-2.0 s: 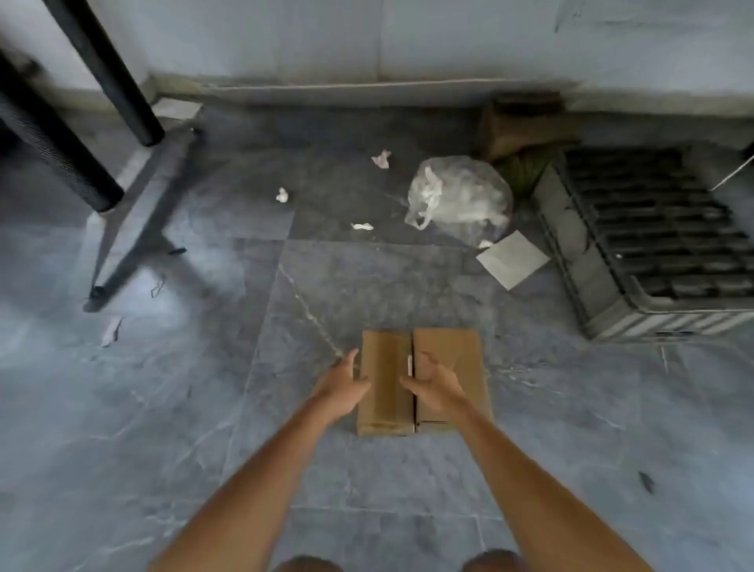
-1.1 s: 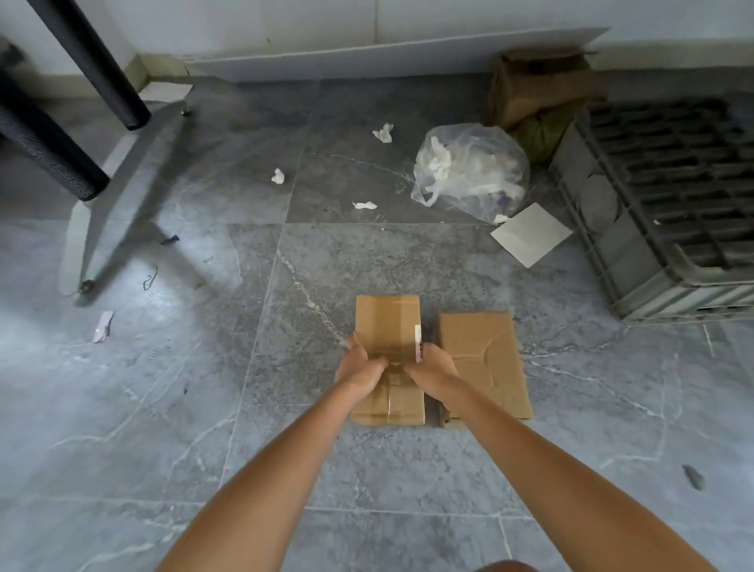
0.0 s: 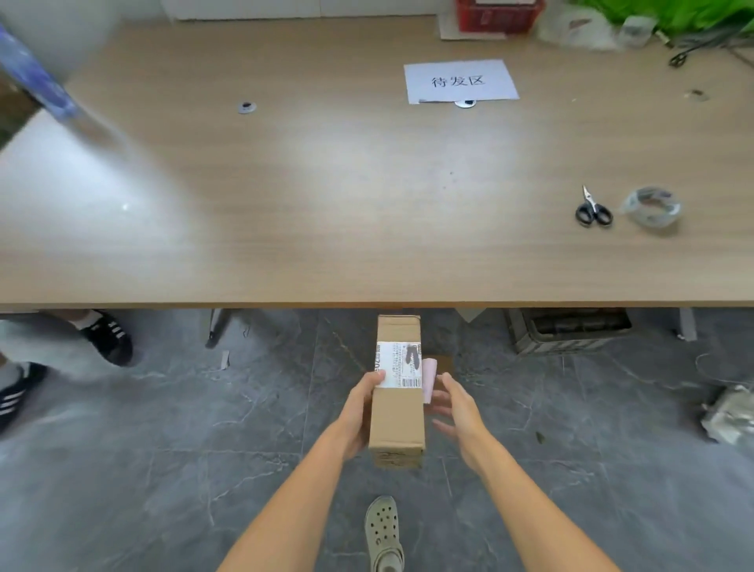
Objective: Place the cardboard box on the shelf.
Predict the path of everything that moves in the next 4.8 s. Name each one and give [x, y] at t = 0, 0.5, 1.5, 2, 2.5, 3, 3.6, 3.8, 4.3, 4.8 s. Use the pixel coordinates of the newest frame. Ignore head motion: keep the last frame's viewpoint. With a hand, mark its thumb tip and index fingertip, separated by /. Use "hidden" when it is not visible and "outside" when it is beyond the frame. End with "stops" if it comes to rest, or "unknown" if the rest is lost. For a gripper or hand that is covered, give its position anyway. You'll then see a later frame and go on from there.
narrow taped cardboard box with pink 济南 note: [398, 389] [447, 483] hidden hidden hidden hidden hidden hidden hidden hidden
left hand: [385, 374]/[406, 385] [395, 480]/[426, 469] unknown
right hand: [443, 377]/[429, 379] [473, 468]/[456, 447] unknown

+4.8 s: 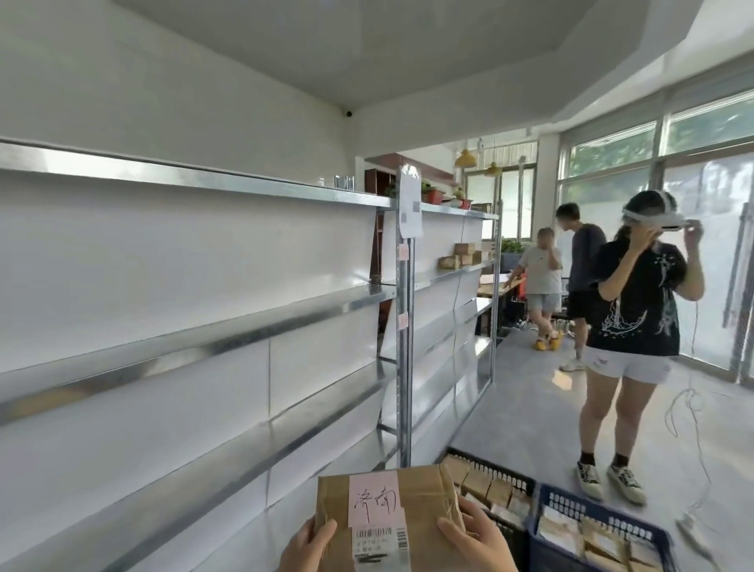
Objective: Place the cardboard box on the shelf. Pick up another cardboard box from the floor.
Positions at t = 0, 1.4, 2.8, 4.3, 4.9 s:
narrow taped cardboard box with pink 济南 note: [388, 521] [404, 292] [371, 281] hidden hidden
left hand: [340, 514]/[337, 521] [386, 292]/[377, 292] [365, 288]/[350, 281] outside unknown
right hand: [436, 532]/[440, 499] [420, 290]/[418, 285] [391, 288]/[387, 277] [261, 514]/[207, 509] unknown

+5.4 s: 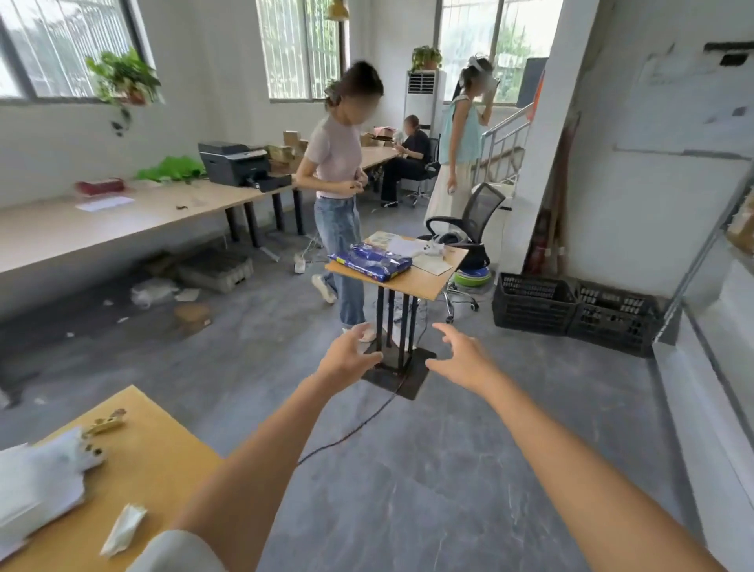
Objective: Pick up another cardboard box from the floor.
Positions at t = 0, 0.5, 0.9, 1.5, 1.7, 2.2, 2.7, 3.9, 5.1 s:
left hand: [381, 355]/[369, 326] [323, 286]/[305, 270] [278, 263]/[261, 253] [233, 230]/[219, 224] [221, 221]/[208, 215] [197, 206]/[184, 201] [179, 194]/[168, 189] [168, 245]/[159, 246] [186, 305]/[170, 307]
right hand: [425, 361]/[433, 323] [350, 278]/[349, 257] [299, 257]/[296, 241] [248, 225]/[244, 215] [233, 216]/[231, 207] [209, 200]/[203, 193] [187, 191]/[185, 185] [178, 238]/[176, 236] [189, 302]/[192, 296]

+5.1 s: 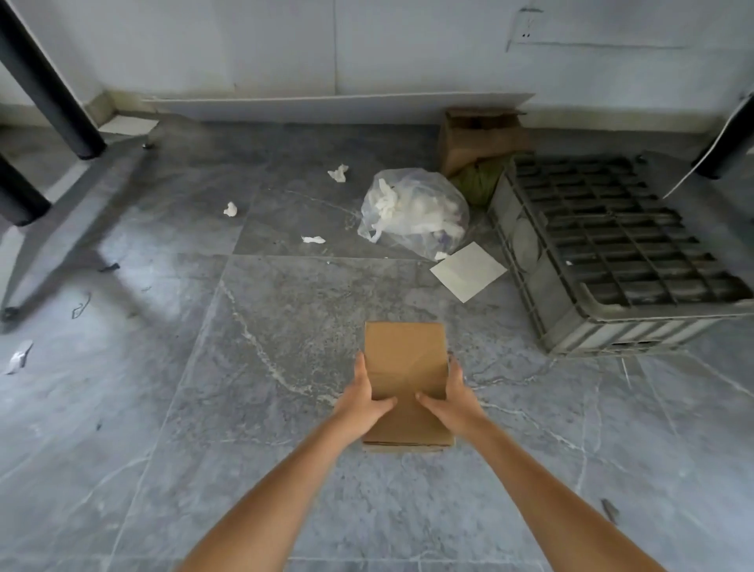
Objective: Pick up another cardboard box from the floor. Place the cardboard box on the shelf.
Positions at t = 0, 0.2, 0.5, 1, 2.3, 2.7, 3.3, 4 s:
wide cardboard box with pink 泰安 note: [406, 384] [410, 380] [446, 362] hidden hidden hidden hidden hidden
left hand: [399, 396]/[358, 347] [399, 388]/[355, 341] [434, 355]/[354, 292] unknown
right hand: [415, 392]/[450, 356] [423, 388]/[457, 357] [487, 354]/[515, 324] unknown

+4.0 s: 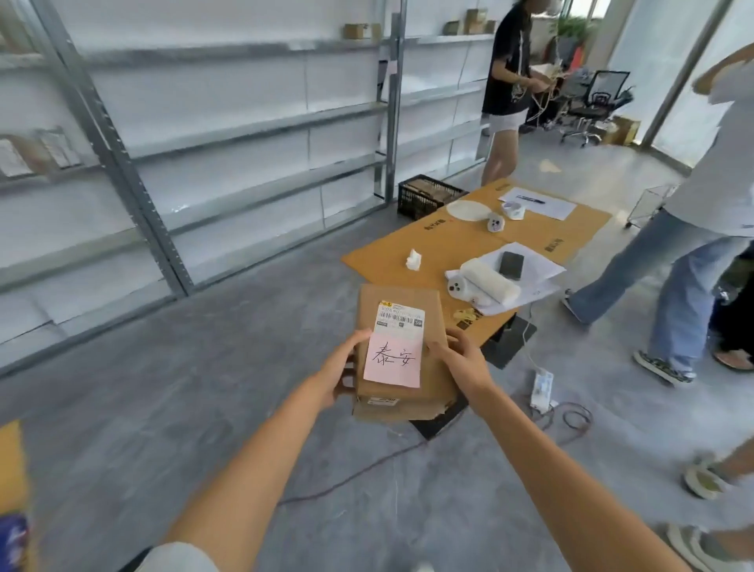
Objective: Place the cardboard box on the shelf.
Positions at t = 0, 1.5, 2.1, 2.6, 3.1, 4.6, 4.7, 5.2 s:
wide cardboard box with pink 泰安 note: [402, 353] [244, 164] [280, 129] [322, 108] [350, 92] [375, 84] [374, 84] [370, 91]
left hand: [374, 334]/[376, 356] [209, 141]/[211, 156] [253, 114]/[257, 126] [304, 103]/[306, 110] [337, 85]/[337, 88] [368, 82]/[364, 83] [369, 81]/[363, 84] [364, 92]/[361, 89]
right hand: [429, 341]/[435, 330] [265, 149]/[267, 162] [304, 115]/[307, 126] [329, 103]/[337, 100] [362, 89]/[368, 90] [384, 81]/[384, 85] [384, 81]/[382, 85] [379, 90]/[376, 93]

